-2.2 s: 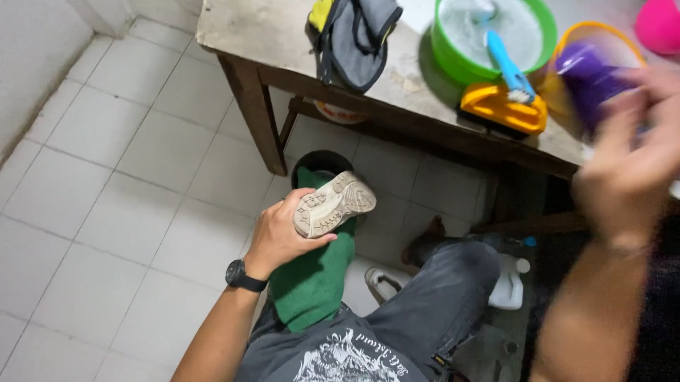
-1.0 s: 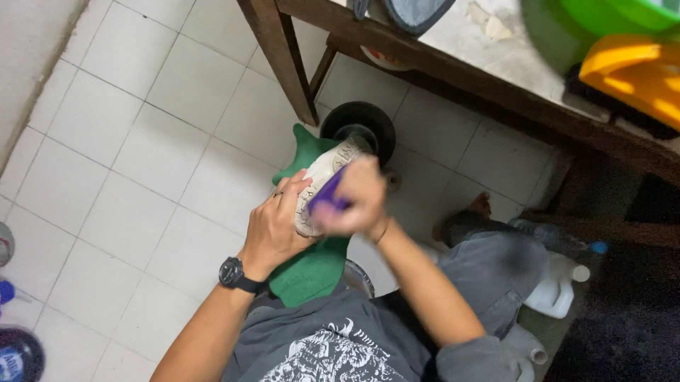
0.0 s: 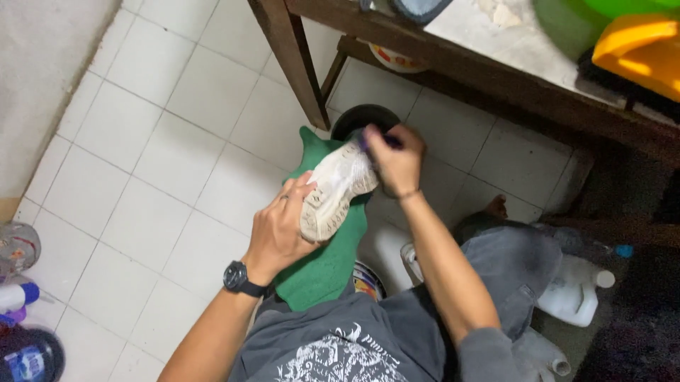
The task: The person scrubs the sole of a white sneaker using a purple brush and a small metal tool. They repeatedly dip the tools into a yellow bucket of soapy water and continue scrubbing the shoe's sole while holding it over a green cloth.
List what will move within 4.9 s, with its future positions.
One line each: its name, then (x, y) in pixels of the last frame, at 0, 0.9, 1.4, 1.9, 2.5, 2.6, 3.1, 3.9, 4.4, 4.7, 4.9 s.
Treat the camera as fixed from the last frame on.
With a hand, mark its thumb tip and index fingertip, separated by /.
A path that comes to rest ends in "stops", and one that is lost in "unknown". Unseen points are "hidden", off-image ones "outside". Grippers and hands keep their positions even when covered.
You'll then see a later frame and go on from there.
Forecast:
white sneaker: (338, 191) (328, 188) (325, 188) (333, 175) (333, 175) (329, 181) (331, 173) (334, 182) (333, 187) stops
purple scrub brush: (378, 141) (359, 175) (360, 169) (322, 215) (330, 211) (370, 177) (342, 206) (341, 211) (367, 170) (372, 165) (331, 207)
left hand: (330, 233)/(313, 188) (332, 230)/(314, 179) (329, 228)/(312, 181) (325, 232)/(315, 179) (326, 227)/(313, 170) (325, 227)/(313, 169) (322, 216)/(311, 166) (331, 223)/(323, 172) (334, 230)/(327, 176) (334, 234)/(324, 178) (318, 243)/(313, 185)
right hand: (358, 135)/(369, 149) (336, 174)/(357, 182) (342, 171)/(361, 180) (315, 209)/(340, 215) (321, 208)/(347, 211) (351, 178)/(372, 184) (329, 203)/(357, 206) (321, 230)/(352, 221) (345, 178)/(369, 186) (347, 171)/(371, 181) (321, 207)/(348, 211)

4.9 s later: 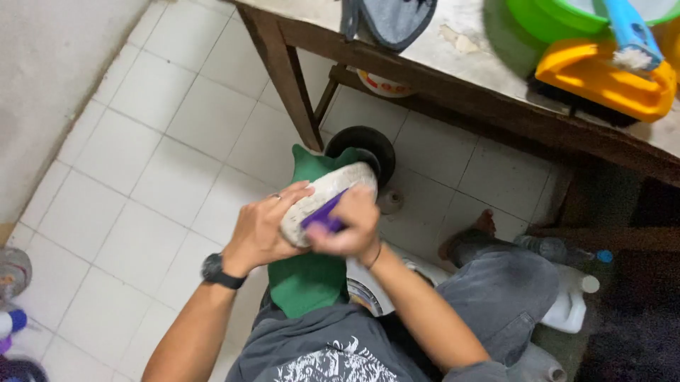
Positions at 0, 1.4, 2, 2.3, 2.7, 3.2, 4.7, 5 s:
white sneaker: (324, 197) (307, 190) (304, 188) (303, 187) (304, 181) (306, 175) (312, 186) (313, 184)
purple scrub brush: (325, 213) (370, 184) (359, 199) (351, 204) (372, 183) (337, 215) (330, 206) (330, 207)
left hand: (313, 249)/(309, 195) (288, 224)/(290, 174) (280, 220)/(283, 170) (279, 222)/(283, 173) (275, 210)/(289, 160) (279, 205)/(297, 160) (286, 221)/(309, 169) (286, 219)/(307, 168)
right hand: (316, 213)/(341, 217) (352, 182)/(369, 190) (347, 195)/(367, 202) (335, 206)/(361, 210) (354, 184)/(375, 189) (327, 214)/(356, 212) (317, 203)/(347, 209) (319, 208)/(347, 214)

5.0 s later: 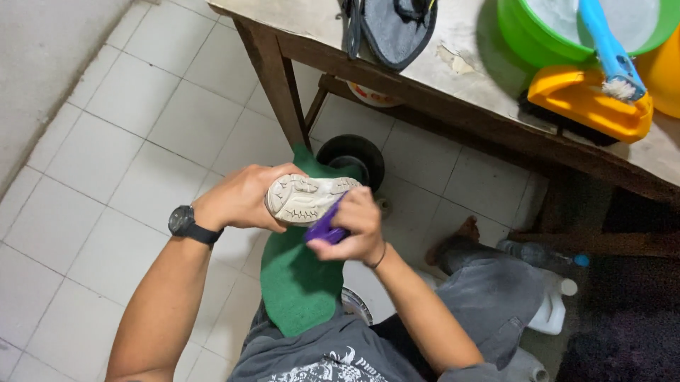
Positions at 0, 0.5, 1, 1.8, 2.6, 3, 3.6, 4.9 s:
white sneaker: (310, 199) (292, 201) (277, 203) (301, 231) (328, 240) (343, 243) (356, 226) (346, 222)
purple scrub brush: (327, 223) (359, 210) (355, 202) (362, 196) (378, 194) (410, 189) outside outside
small dark detail brush: hidden hidden hidden hidden outside outside outside (492, 169)
left hand: (283, 235)/(304, 184) (259, 229)/(276, 178) (251, 244)/(257, 187) (281, 267)/(270, 233) (308, 269)/(305, 235) (317, 270)/(317, 235) (339, 271)/(328, 212) (338, 266)/(322, 214)
right hand: (317, 224)/(344, 229) (341, 209)/(361, 214) (342, 199)/(356, 209) (356, 190)/(365, 204) (374, 185)/(383, 197) (406, 178)/(411, 191) outside (523, 198)/(513, 194)

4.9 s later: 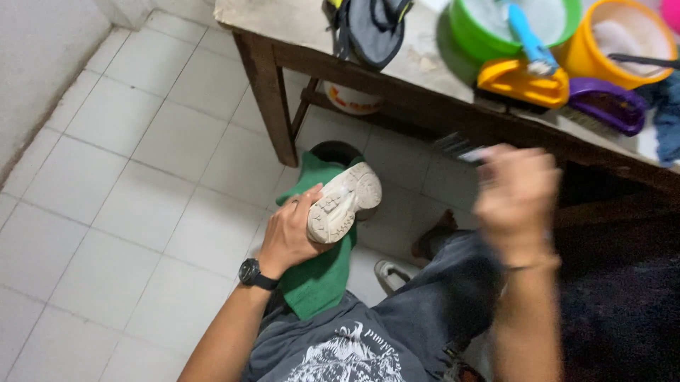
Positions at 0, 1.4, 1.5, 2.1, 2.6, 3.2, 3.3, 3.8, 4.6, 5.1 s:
small dark detail brush: (463, 150) (349, 221) (350, 213) (366, 211) (367, 210) (360, 209) (367, 196) (369, 195) (369, 200) (368, 201)
left hand: (339, 243)/(321, 198) (326, 240)/(321, 193) (326, 240)/(322, 193) (329, 234)/(316, 190) (332, 234)/(316, 190) (321, 225)/(326, 184) (320, 223)/(329, 183) (321, 223)/(332, 183) (327, 226)/(331, 184) (325, 227)/(329, 183)
right hand: (490, 166)/(482, 164) (350, 197)/(362, 198) (350, 196)/(363, 198) (365, 199)/(377, 198) (366, 196)/(378, 198) (357, 192)/(368, 190) (369, 184)/(380, 183) stops

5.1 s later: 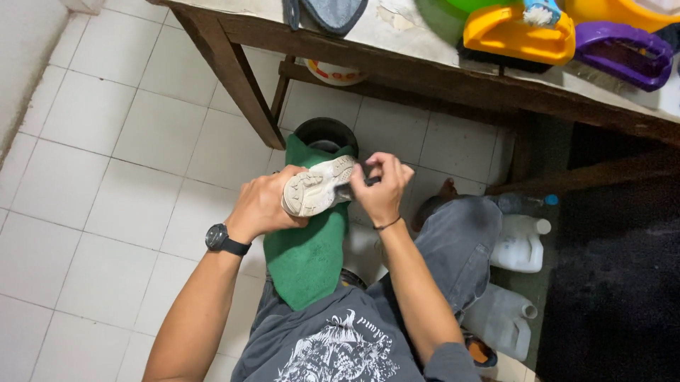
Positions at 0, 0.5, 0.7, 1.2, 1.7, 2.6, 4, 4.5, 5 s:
small dark detail brush: (353, 186) (351, 186) (353, 181) (351, 181) (353, 179) (331, 207) (322, 205) (345, 193) (343, 188)
left hand: (306, 221)/(305, 172) (304, 219)/(306, 173) (304, 220)/(306, 173) (307, 218)/(305, 173) (311, 220)/(305, 173) (311, 223)/(311, 178) (315, 225)/(315, 180) (314, 228)/(305, 181) (309, 227)/(296, 184)
right hand: (348, 173)/(360, 169) (347, 173)/(360, 169) (352, 170)/(363, 169) (352, 167)/(363, 167) (354, 169)/(364, 168) (327, 181)/(338, 180) (336, 174)/(346, 175) (346, 176)/(358, 176) (344, 174)/(356, 173)

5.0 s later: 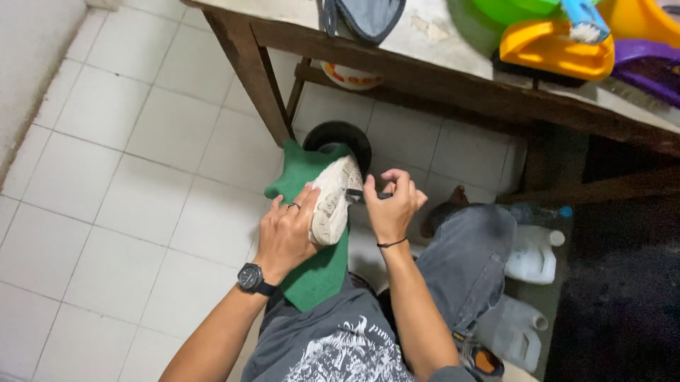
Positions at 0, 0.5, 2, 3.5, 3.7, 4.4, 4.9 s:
small dark detail brush: (364, 194) (354, 206) (363, 201) (337, 214) (338, 216) (356, 204) (362, 205)
right hand: (366, 180)/(378, 180) (358, 190)/(369, 193) (364, 188)/(374, 188) (341, 186)/(351, 184) (340, 190)/(348, 187) (351, 195)/(361, 187) (360, 192)/(368, 188)

